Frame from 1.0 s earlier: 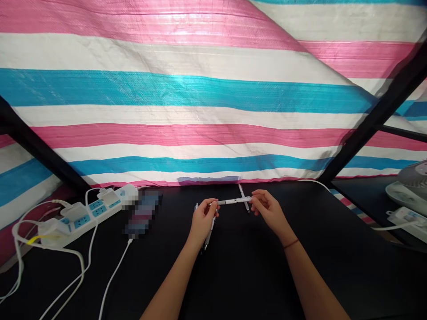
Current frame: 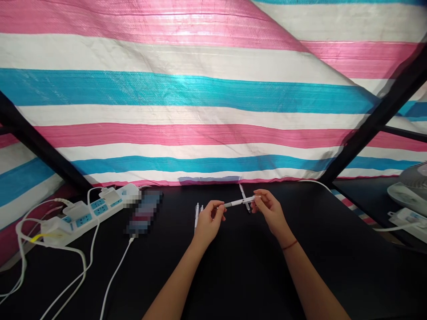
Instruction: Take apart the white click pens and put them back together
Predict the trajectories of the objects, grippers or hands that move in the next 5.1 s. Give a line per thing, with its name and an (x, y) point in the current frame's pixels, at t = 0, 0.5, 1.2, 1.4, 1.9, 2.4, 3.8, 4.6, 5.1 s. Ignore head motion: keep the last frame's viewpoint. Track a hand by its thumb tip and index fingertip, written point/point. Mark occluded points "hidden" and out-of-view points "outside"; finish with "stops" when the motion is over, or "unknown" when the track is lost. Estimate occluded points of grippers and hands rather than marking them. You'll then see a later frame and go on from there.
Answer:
white click pen: (239, 202) (248, 216) (248, 224) (248, 224) (248, 223) (247, 222) (237, 195) (249, 197) (249, 196)
white click pen: (214, 227) (214, 227) (214, 227) (214, 227) (214, 227) (214, 227) hidden (221, 215) (234, 211)
left hand: (224, 207)/(226, 204) (249, 230)/(252, 227) (250, 233)/(254, 228) (250, 233)/(254, 228) (250, 234)/(254, 229) (249, 234)/(254, 229) (229, 210)/(228, 202) (221, 217)/(217, 221) (231, 217)/(231, 219)
right hand: (256, 196)/(255, 194) (251, 199)/(252, 196) (248, 201)/(247, 200) (248, 201)/(247, 199) (248, 202)/(246, 199) (248, 202)/(246, 199) (241, 209)/(240, 212) (246, 204)/(245, 207) (243, 202)/(243, 209)

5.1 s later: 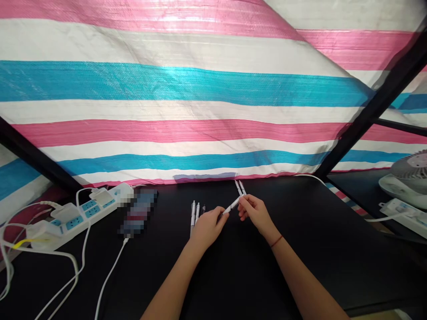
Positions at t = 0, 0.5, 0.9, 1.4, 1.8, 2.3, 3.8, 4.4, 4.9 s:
white click pen: (228, 210) (231, 208) (232, 210) (233, 204) (235, 201) (235, 200) (233, 200) (233, 193) (236, 186)
left hand: (227, 214)/(228, 216) (225, 211)/(227, 210) (225, 210)/(226, 216) (224, 208)/(226, 207) (220, 206)/(224, 203) (219, 205)/(222, 202) (215, 202)/(220, 202) (208, 200)/(214, 202) unknown
right hand: (239, 198)/(239, 205) (243, 197)/(246, 210) (243, 197)/(254, 210) (247, 195)/(247, 201) (252, 191)/(254, 202) (250, 192)/(253, 204) (249, 192)/(251, 201) (256, 190)/(255, 191) (256, 190)/(256, 190)

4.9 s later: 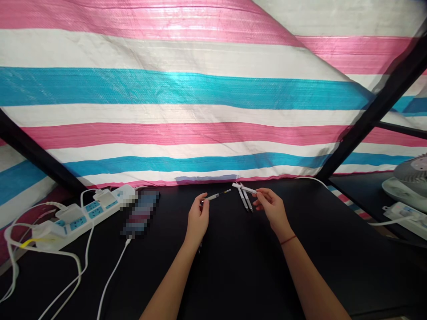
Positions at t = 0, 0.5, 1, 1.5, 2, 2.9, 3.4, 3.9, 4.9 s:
white click pen: (238, 188) (235, 193) (233, 199) (233, 199) (232, 200) (232, 201) (232, 201) (235, 202) (242, 217)
right hand: (257, 193)/(257, 192) (259, 192)/(258, 192) (252, 195)/(251, 194) (252, 194)/(251, 195) (251, 195)/(249, 199) (250, 195)/(249, 200) (250, 195)/(250, 200) (252, 195)/(253, 202) (241, 204)/(243, 194)

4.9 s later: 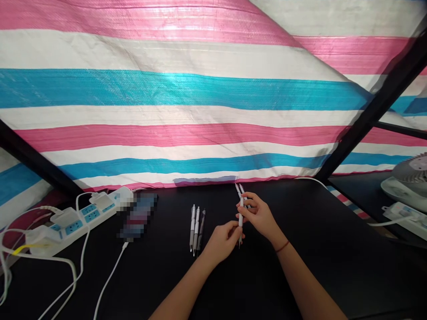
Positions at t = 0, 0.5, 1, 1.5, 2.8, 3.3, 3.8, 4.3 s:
white click pen: (241, 220) (241, 224) (241, 225) (241, 224) (240, 224) (241, 223) (241, 224) (223, 206)
left hand: (242, 228)/(246, 229) (242, 229)/(246, 232) (243, 230)/(244, 237) (243, 230)/(245, 233) (243, 230)/(245, 234) (243, 230)/(245, 235) (243, 230)/(245, 235) (229, 214)/(230, 213)
right hand: (240, 207)/(242, 196) (238, 208)/(239, 198) (238, 209)/(239, 199) (239, 208)/(241, 199) (239, 208)/(241, 199) (239, 208)/(240, 199) (239, 207)/(240, 199) (234, 214)/(233, 210)

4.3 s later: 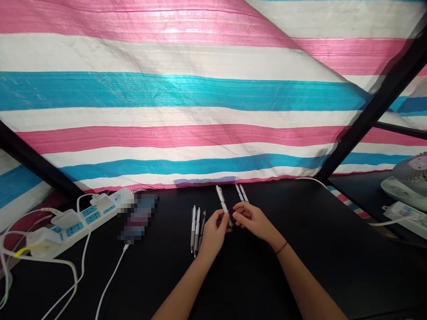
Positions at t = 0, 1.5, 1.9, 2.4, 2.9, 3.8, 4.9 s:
white click pen: (224, 206) (230, 198) (251, 199) (249, 195) stops
dark gray translucent click pen: (202, 230) (202, 230) (203, 226) (205, 220) (211, 217) (229, 213) (232, 210)
left hand: (230, 215)/(231, 214) (227, 213)/(228, 208) (211, 210)/(213, 210) (207, 217)/(203, 218) (213, 214)/(210, 220) (226, 216)/(229, 213) (223, 215)/(226, 214)
right hand: (235, 215)/(233, 210) (236, 214)/(236, 218) (255, 205)/(256, 211) (253, 205)/(254, 211) (246, 206)/(246, 212) (235, 213)/(232, 213) (243, 204)/(241, 203)

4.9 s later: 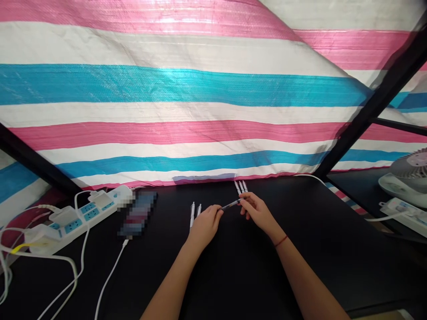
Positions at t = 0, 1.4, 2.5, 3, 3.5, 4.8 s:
dark gray translucent click pen: (230, 206) (232, 207) (234, 201) (234, 195) (234, 194) (231, 197)
left hand: (221, 212)/(224, 210) (222, 211)/(225, 212) (218, 209)/(221, 207) (212, 206)/(216, 198) (212, 205)/(212, 202) (213, 205)/(213, 203)
right hand: (241, 200)/(239, 200) (244, 197)/(248, 207) (249, 194)/(250, 196) (254, 192)/(254, 194) stops

